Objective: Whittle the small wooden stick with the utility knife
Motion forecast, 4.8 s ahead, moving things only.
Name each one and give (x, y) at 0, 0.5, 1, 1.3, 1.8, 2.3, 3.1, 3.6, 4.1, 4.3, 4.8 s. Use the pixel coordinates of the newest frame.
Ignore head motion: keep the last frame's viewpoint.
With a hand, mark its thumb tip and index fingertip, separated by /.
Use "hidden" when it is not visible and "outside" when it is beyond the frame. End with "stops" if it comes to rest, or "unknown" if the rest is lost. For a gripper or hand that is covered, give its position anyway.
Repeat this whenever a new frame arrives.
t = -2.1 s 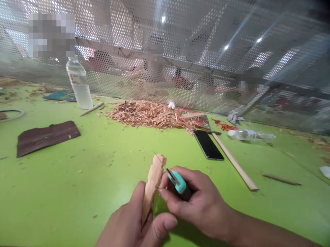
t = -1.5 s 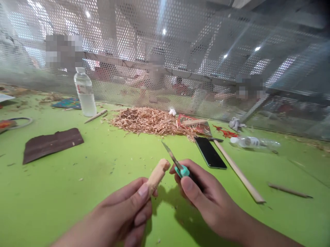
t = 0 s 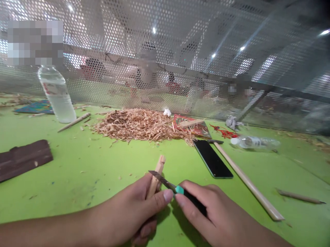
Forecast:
teal and black utility knife: (184, 193) (181, 191) (190, 213) (201, 198) (196, 197) (186, 194) (185, 199) (184, 199) (183, 197) (182, 197) (178, 193)
left hand: (178, 187)/(161, 200) (172, 180)/(162, 197) (176, 182)/(169, 193) (174, 182)/(169, 198) (156, 163)/(158, 196) (181, 194)/(167, 199) (179, 196)/(173, 202) (187, 208)/(174, 198) (182, 199)/(167, 208) (181, 192)/(166, 205) (175, 188)/(155, 211)
right hand: (175, 195)/(187, 213) (175, 192)/(182, 210) (172, 188)/(180, 220) (182, 171)/(180, 198) (178, 175)/(184, 199) (169, 202)/(185, 210) (168, 211)/(184, 217) (169, 215)/(182, 219) (166, 208)/(174, 210) (168, 203)/(171, 203) (169, 200)/(170, 194)

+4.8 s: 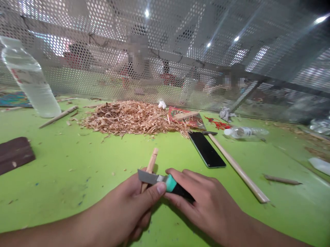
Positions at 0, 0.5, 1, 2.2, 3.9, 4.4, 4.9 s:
teal and black utility knife: (173, 186) (173, 185) (179, 190) (179, 190) (178, 192) (192, 200) (195, 195)
left hand: (171, 181)/(151, 205) (172, 180)/(154, 201) (171, 185)/(160, 194) (171, 187)/(160, 197) unknown
right hand: (165, 193)/(166, 186) (165, 193)/(165, 180) (162, 202)/(172, 207) (164, 204)/(165, 200) (161, 202)/(182, 223) (174, 173)/(172, 213) (179, 168)/(166, 199)

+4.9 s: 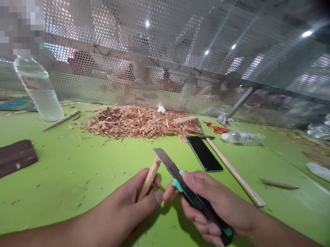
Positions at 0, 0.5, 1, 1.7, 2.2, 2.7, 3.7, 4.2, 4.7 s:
teal and black utility knife: (191, 196) (178, 190) (177, 192) (176, 194) (173, 192) (177, 194) (177, 196) (178, 194) (194, 196)
left hand: (170, 195)/(162, 195) (170, 189)/(158, 197) (169, 191)/(155, 198) (175, 195)/(161, 207) (170, 188)/(161, 199) unknown
right hand: (176, 170)/(163, 201) (163, 201)/(183, 206) (162, 206)/(181, 208) (159, 203)/(179, 207) (158, 201)/(177, 205) (158, 206)/(180, 210) (160, 202)/(179, 217) (160, 207)/(180, 223) (179, 171)/(185, 219)

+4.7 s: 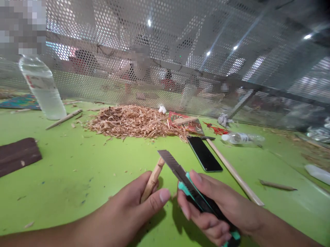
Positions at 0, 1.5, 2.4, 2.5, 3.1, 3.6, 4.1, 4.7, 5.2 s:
teal and black utility knife: (195, 195) (179, 194) (171, 190) (171, 190) (175, 194) (177, 194) (178, 197) (178, 217) (191, 198)
left hand: (176, 191)/(175, 182) (172, 189)/(166, 191) (165, 182)/(156, 200) (165, 182)/(155, 202) (166, 182)/(156, 199) (171, 189)/(165, 189) (166, 185)/(164, 178) (167, 188)/(168, 188) (165, 183)/(166, 190)
right hand: (180, 170)/(186, 217) (163, 206)/(184, 209) (161, 195)/(174, 200) (160, 195)/(174, 200) (160, 200)/(179, 208) (160, 196)/(180, 211) (160, 201)/(182, 224) (165, 186)/(180, 240) (180, 176)/(186, 211)

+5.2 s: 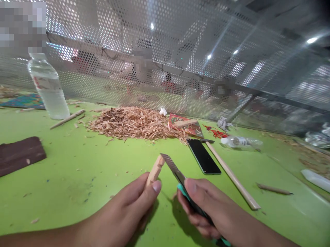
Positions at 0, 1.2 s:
teal and black utility knife: (190, 198) (177, 191)
left hand: (166, 184)/(166, 191) (177, 207)/(170, 174)
right hand: (180, 177)/(185, 211) (162, 209)/(184, 205)

